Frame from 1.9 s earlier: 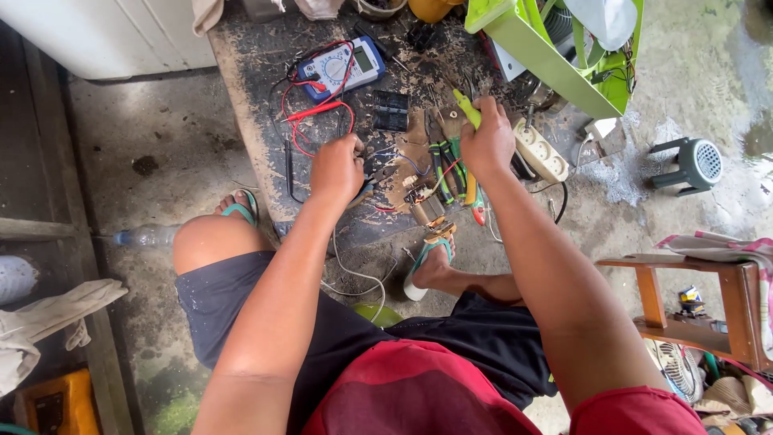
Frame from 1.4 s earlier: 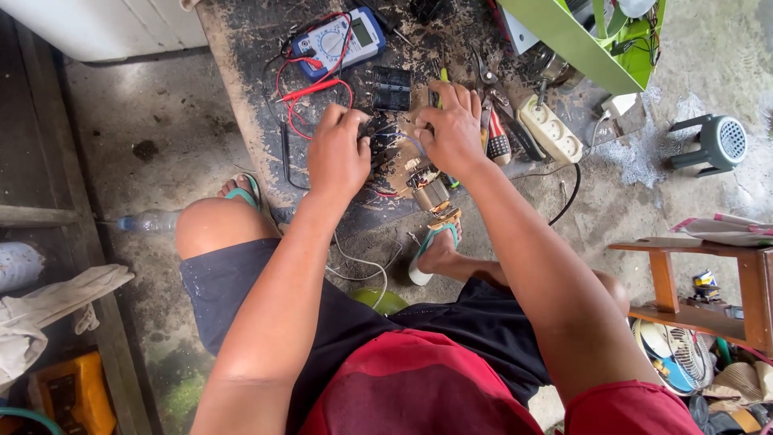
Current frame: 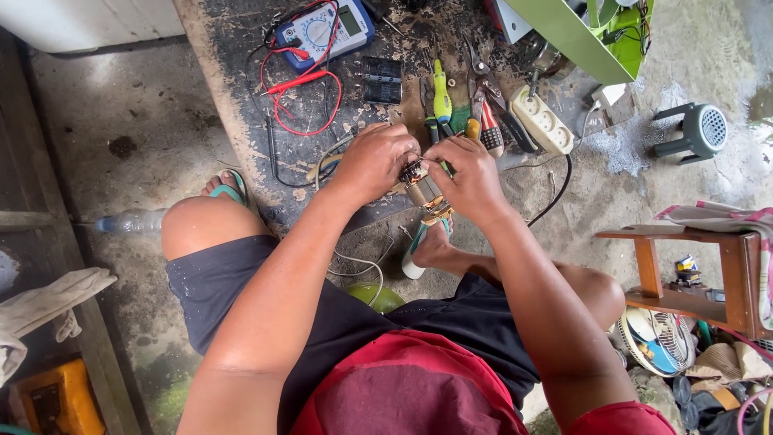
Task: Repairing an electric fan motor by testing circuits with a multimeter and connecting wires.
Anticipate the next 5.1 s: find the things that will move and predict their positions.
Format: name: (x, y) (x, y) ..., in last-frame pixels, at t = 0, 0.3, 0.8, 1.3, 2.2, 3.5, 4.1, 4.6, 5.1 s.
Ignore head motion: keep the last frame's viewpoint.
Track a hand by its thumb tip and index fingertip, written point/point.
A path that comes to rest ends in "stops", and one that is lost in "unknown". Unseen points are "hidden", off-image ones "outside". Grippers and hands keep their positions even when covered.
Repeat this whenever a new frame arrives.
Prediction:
left hand: (414, 154)/(411, 161) (414, 165)/(406, 167) (409, 167)/(403, 170) (417, 172)/(413, 174) (424, 143)/(427, 142) (432, 146)/(433, 146) (428, 153)/(425, 154) stops
right hand: (427, 164)/(425, 159) (434, 182)/(438, 183) (430, 176)/(432, 175) (431, 184)/(433, 185) (455, 145)/(451, 144) (441, 142)/(439, 141) (444, 148)/(442, 154) (443, 149)/(442, 146) (442, 147)/(440, 155)

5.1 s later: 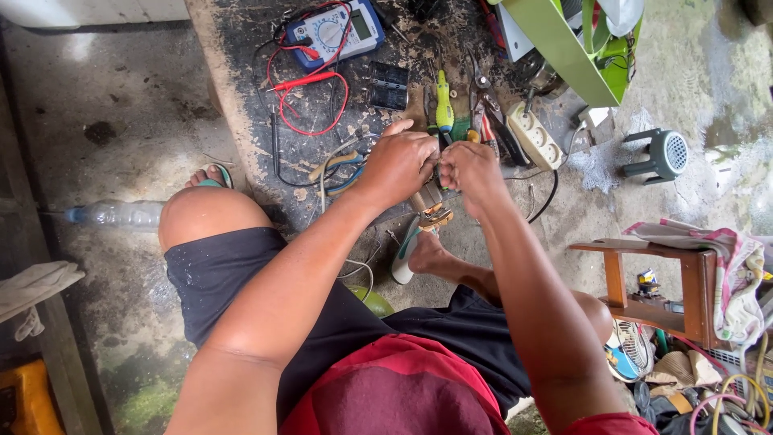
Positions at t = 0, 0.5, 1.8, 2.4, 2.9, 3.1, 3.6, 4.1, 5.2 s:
left hand: (432, 162)/(428, 167) (432, 158)/(425, 163) (434, 156)/(427, 162) (433, 152)/(428, 156) (431, 150)/(428, 154) (430, 148)/(427, 153) (421, 144)/(422, 148) (432, 155)/(433, 156) (428, 154)/(421, 158)
right hand: (446, 156)/(443, 164) (443, 159)/(445, 155) (443, 156)/(444, 159) (446, 153)/(449, 152) (449, 143)/(446, 148) (454, 143)/(445, 143) (446, 142)/(448, 145) (450, 152)/(448, 153) (443, 149)/(441, 150)

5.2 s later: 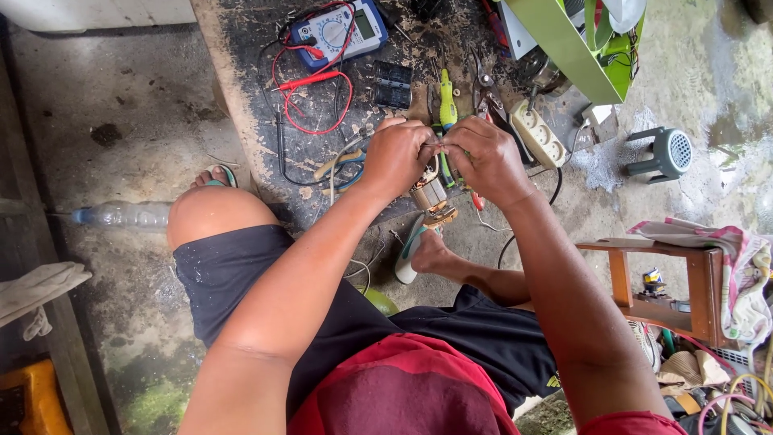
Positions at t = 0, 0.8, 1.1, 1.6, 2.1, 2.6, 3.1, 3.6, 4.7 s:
white power cord: (332, 182) (340, 248) (342, 256) (348, 266) (337, 254) (341, 258) (329, 174) (328, 179) (326, 165)
left hand: (431, 149)/(424, 153) (406, 135)/(405, 124) (376, 191)/(372, 185) (375, 193)/(371, 187) (357, 181)/(350, 173) (360, 194)/(354, 182) (393, 206)/(399, 198) (395, 200)/(399, 206) (399, 179)/(404, 177)
right hand: (446, 143)/(444, 145) (448, 146)/(459, 123) (435, 170)/(432, 163) (402, 152)/(406, 158) (403, 149)/(397, 155) (397, 174)/(399, 171) (401, 209)/(400, 205) (419, 226)/(426, 208) (406, 208)/(403, 204)

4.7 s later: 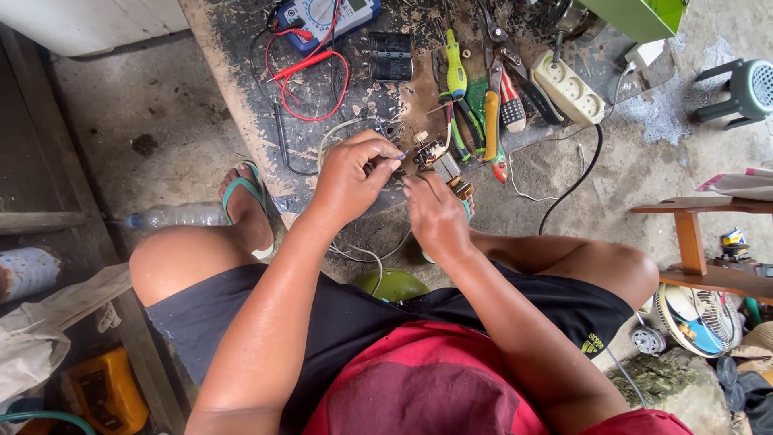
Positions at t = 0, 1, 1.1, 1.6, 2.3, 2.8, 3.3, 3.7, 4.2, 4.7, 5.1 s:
fan motor stator with lead wires: (443, 167) hidden hidden (434, 176) (432, 179) (431, 178) (433, 178) (430, 178) (437, 175) (444, 173) (444, 173)
white power cord: (320, 155) (324, 175) (324, 178) (326, 179) (326, 182) (327, 182) (326, 180) stops
left hand: (395, 161)/(400, 158) (415, 172)/(414, 165) (418, 171)/(415, 165) (419, 171)/(417, 167) (418, 173)/(416, 170) (412, 171)/(412, 171) (413, 168)/(415, 170) (409, 168)/(413, 169) (410, 170)/(408, 169) (415, 177)/(414, 177) (415, 181)/(411, 166)
right hand: (411, 189)/(409, 186) (420, 154)/(425, 157) (421, 154)/(427, 157) (435, 158)/(429, 163) (430, 161)/(433, 167) (438, 163)/(428, 158) (432, 169)/(427, 173) (429, 163)/(428, 162) (420, 165)/(425, 166) (483, 189)/(482, 185) (498, 193)/(499, 189)

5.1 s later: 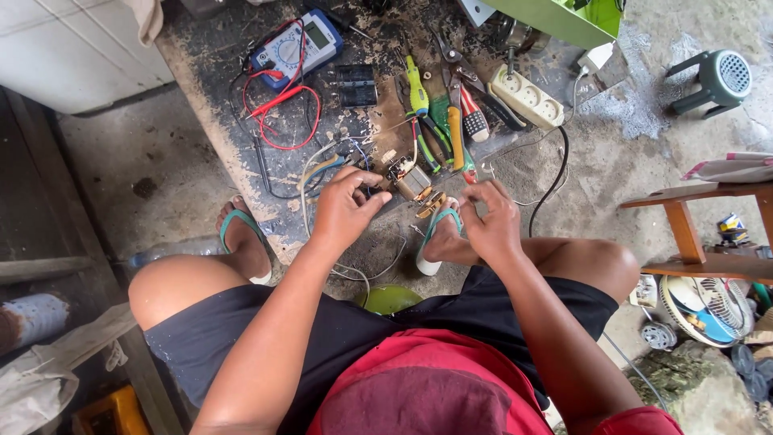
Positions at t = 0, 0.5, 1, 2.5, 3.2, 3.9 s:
lime-green screwdriver: (417, 89) (417, 89) (417, 89) (471, 103) (485, 98) (483, 97)
left hand: (384, 193)/(379, 180) (297, 207)/(294, 187) (183, 285)/(175, 268) (246, 208)/(214, 180) (240, 207)/(207, 180) (220, 235)/(205, 230)
right hand: (464, 197)/(464, 193) (424, 149)/(423, 122) (433, 132)/(433, 106) (486, 117)/(495, 91) (471, 137)/(474, 110) (561, 106)/(555, 99)

